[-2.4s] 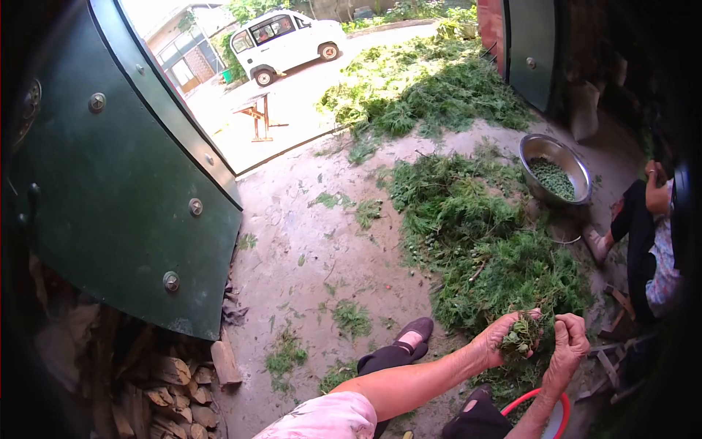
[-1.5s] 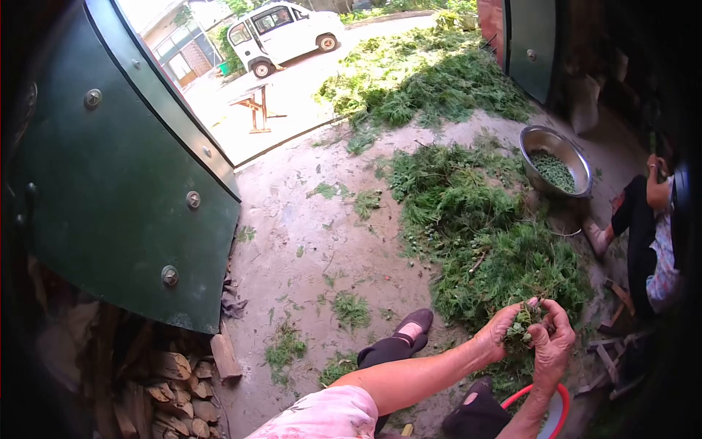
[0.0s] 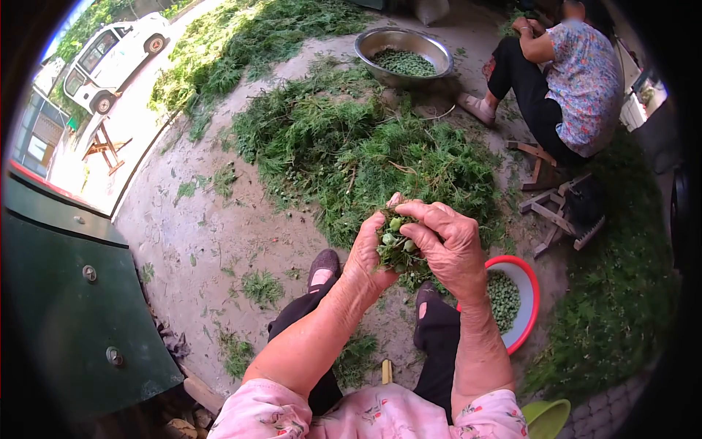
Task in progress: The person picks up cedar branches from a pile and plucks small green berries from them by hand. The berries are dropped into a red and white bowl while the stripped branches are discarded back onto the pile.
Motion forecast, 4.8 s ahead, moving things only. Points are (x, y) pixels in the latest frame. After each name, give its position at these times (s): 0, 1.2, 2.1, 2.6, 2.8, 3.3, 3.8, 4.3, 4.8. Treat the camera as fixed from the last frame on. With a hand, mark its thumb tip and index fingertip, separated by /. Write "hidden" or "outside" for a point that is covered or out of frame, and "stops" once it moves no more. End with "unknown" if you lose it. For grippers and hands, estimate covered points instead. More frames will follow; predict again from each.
cedar sprig bunch: (401, 244) (382, 224) (411, 243) (412, 247) (413, 247) (400, 237) (395, 237) (399, 234) (409, 244)
handful of small green berries: hidden hidden hidden hidden hidden hidden hidden (441, 200) (426, 208)
left hand: (385, 201)/(406, 198) (362, 200)/(390, 191) (410, 215)/(418, 212) (409, 219)/(418, 218) (408, 218)/(414, 219) (395, 200)/(407, 208) (386, 206)/(395, 208) (389, 202)/(405, 203) (419, 217)/(418, 216)
right hand: (409, 229)/(406, 209) (391, 241)/(392, 226) (430, 213)/(429, 208) (429, 215)/(427, 209) (436, 204)/(436, 197) (432, 216)/(426, 210) (397, 248)/(398, 232) (459, 197)/(443, 197) (442, 201)/(433, 207)

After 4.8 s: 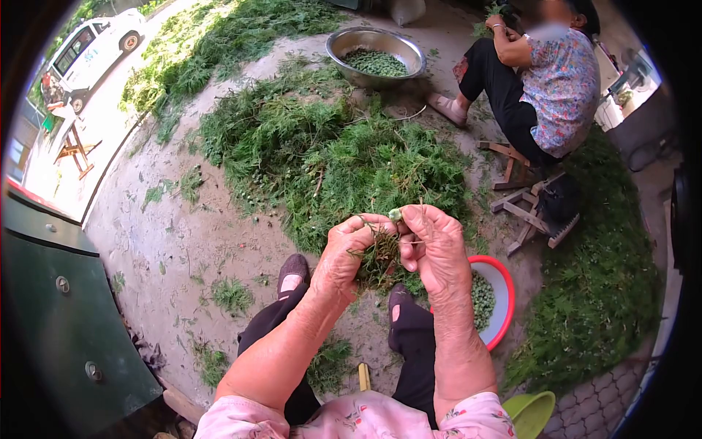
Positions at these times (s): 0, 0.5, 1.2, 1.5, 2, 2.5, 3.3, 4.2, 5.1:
cedar sprig bunch: (378, 252) (361, 247) (349, 237) (352, 235) (348, 230) (349, 227) (355, 230) (355, 228) (337, 248)
handful of small green berries: (396, 215) (426, 225) (422, 213) (412, 232) (413, 240) (405, 239) (412, 227) (409, 228) hidden
left hand: (388, 224)/(388, 223) (361, 218)/(371, 221) (334, 204)/(350, 203) (328, 193)/(355, 200) (322, 193)/(359, 196) (332, 203)/(356, 189) (330, 199)/(362, 192) (336, 204)/(362, 190) (311, 218)/(342, 211)
right hand: (413, 207)/(404, 214) (431, 202)/(414, 199) (438, 200)/(427, 187) (414, 214)/(402, 217) (383, 235)/(386, 219) (382, 233)/(382, 215) (385, 226)/(385, 211) (394, 227)/(395, 212) (498, 254)/(499, 245)

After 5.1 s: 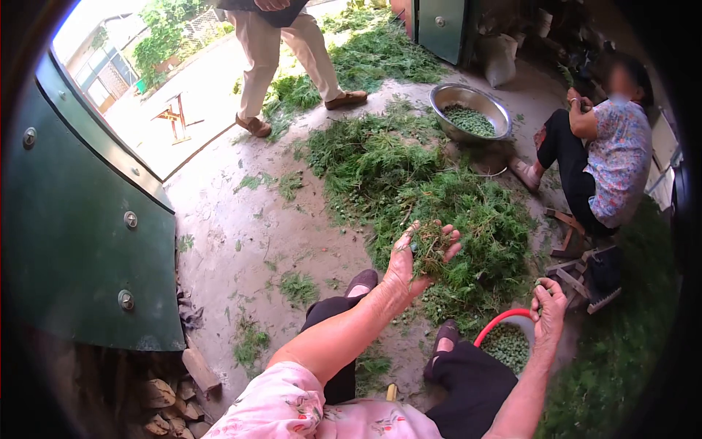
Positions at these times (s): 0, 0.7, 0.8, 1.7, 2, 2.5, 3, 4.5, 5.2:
cedar sprig bunch: (429, 249) (434, 338) (433, 348) (387, 381) (403, 376) (411, 376) (405, 378) (398, 390) (409, 400)
red and white bowl: (510, 347) (514, 363) (511, 362) (507, 357) stops
left hand: (417, 222)/(439, 223) (428, 309)/(457, 311) (427, 320)/(455, 322) (382, 352)/(405, 359) (398, 348)/(419, 355) (400, 350)/(424, 356) (398, 354)/(410, 352) (403, 362)/(410, 368) (416, 369)/(421, 375)
right hand: (541, 286)/(542, 280) (561, 365)/(560, 359) (562, 368)/(563, 361) (381, 406)/(400, 391) (407, 400)/(415, 390) (437, 378)/(438, 367) (410, 381)/(431, 364) (410, 407)/(411, 397) (426, 398)/(426, 385)

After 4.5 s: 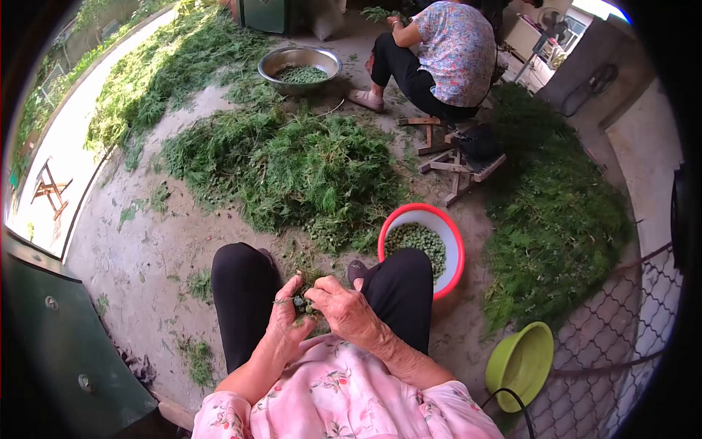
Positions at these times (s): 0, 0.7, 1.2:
left hand: (299, 275)/(308, 277) (309, 272)/(317, 274) (310, 271)/(330, 276)
right hand: (323, 305)/(315, 294) (326, 285)/(319, 274) (319, 297)/(316, 282)

